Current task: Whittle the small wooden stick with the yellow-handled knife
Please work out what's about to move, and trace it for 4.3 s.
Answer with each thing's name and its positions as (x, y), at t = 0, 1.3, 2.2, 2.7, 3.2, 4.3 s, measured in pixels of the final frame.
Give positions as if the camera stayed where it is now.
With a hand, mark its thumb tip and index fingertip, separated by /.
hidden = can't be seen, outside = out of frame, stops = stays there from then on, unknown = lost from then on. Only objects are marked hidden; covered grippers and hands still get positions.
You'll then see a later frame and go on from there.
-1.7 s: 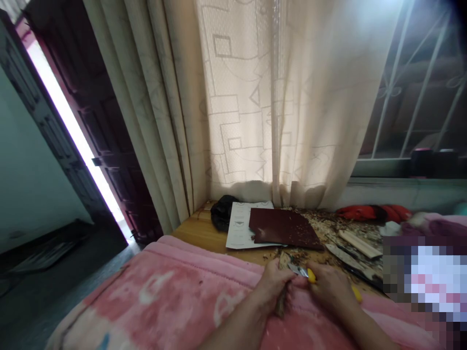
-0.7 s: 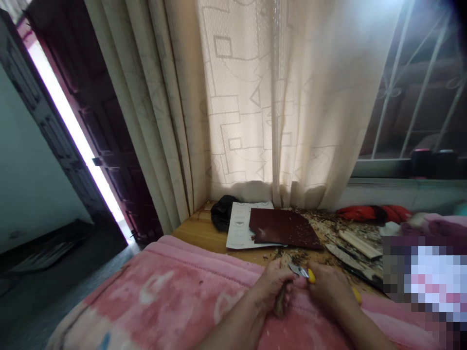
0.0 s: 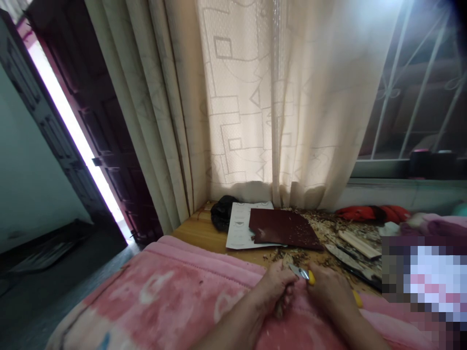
small wooden stick: (283, 287) (289, 290) (288, 290) (318, 303) (290, 286) (283, 282)
yellow-handled utility knife: (321, 282) (321, 281) (319, 279) (328, 274) stops
left hand: (295, 281)/(294, 275) (302, 280)/(299, 276) (301, 280)/(299, 277) (330, 306)/(323, 299) (306, 278)/(301, 275) (271, 247)/(293, 274)
right hand: (313, 278)/(310, 277) (308, 276)/(310, 276) (308, 274)/(310, 274) (315, 273)/(316, 271) (319, 268)/(319, 268) (317, 272)/(317, 273)

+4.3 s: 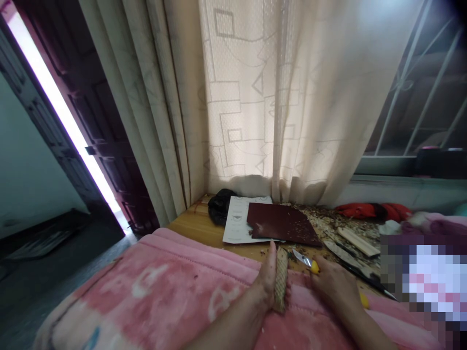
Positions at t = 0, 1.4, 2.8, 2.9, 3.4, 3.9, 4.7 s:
yellow-handled utility knife: (325, 273) (320, 278) (318, 280) (318, 280) (317, 277) (326, 270) (318, 277)
left hand: (269, 244)/(291, 271) (303, 276)/(297, 268) (301, 277)/(296, 269) unknown
right hand: (316, 270)/(315, 271) (309, 274)/(307, 272) (304, 272)/(307, 273) (303, 271)/(307, 271) (307, 270)/(307, 273) (320, 267)/(318, 267) (306, 273)/(306, 272)

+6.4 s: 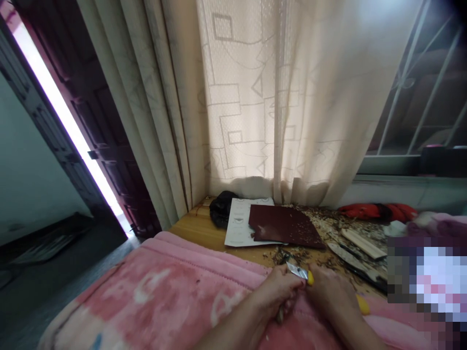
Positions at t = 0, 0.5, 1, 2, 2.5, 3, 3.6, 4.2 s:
yellow-handled utility knife: (322, 283) (321, 281) (323, 282) (322, 279) (322, 279) (321, 277) (330, 272) (327, 273)
right hand: (310, 278)/(311, 277) (305, 276)/(310, 275) (311, 279)/(312, 274) (307, 275)/(312, 274) (307, 275)/(311, 274) (306, 272)/(311, 274) (323, 269)/(320, 269) (319, 270)/(319, 271)

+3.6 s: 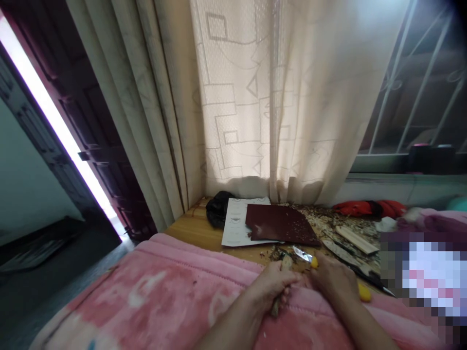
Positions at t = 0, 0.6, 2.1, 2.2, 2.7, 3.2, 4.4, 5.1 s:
yellow-handled utility knife: (325, 269) (322, 270) (315, 277) stops
left hand: (299, 278)/(292, 278) (303, 274)/(297, 270) (295, 275)/(291, 268) (296, 275)/(291, 269) (297, 277)/(292, 269) (300, 281)/(294, 273) (300, 275)/(296, 272) (297, 280)/(293, 275)
right hand: (318, 266)/(316, 266) (315, 267)/(315, 268) (303, 272)/(306, 273) (304, 272)/(306, 274) (300, 273)/(306, 273) (302, 274)/(306, 273) stops

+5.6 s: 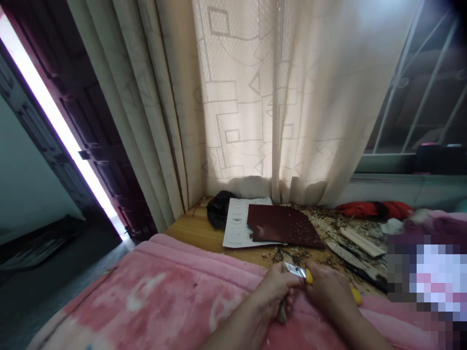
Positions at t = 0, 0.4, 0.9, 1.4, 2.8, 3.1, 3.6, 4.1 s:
yellow-handled utility knife: (320, 280) (320, 280) (319, 280) (321, 279) (321, 279) (320, 279) (321, 281) (334, 272)
right hand: (309, 276)/(309, 276) (306, 275)/(311, 276) (309, 276)/(309, 277) (308, 275)/(310, 277) (308, 273)/(310, 276) (307, 274)/(307, 273) (305, 275)/(309, 275) (318, 267)/(320, 269)

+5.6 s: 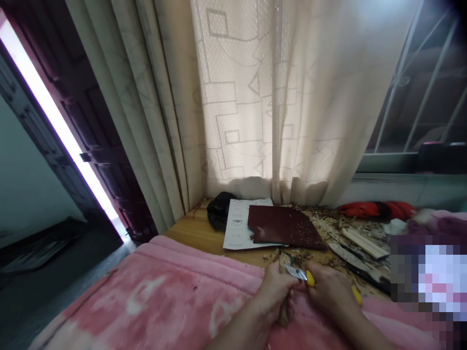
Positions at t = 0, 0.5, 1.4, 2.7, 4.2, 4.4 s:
yellow-handled utility knife: (321, 282) (321, 282) (322, 283) (332, 274) (321, 280) (321, 280)
left hand: (302, 281)/(299, 272) (301, 283)/(299, 277) (304, 290)/(299, 281) (300, 274)/(292, 269) (310, 286)/(301, 271) (310, 286)/(302, 273)
right hand: (310, 277)/(310, 280) (310, 276)/(308, 278) (308, 278)/(312, 279) (320, 265)/(323, 269) (309, 276)/(309, 278) (309, 277)/(309, 278)

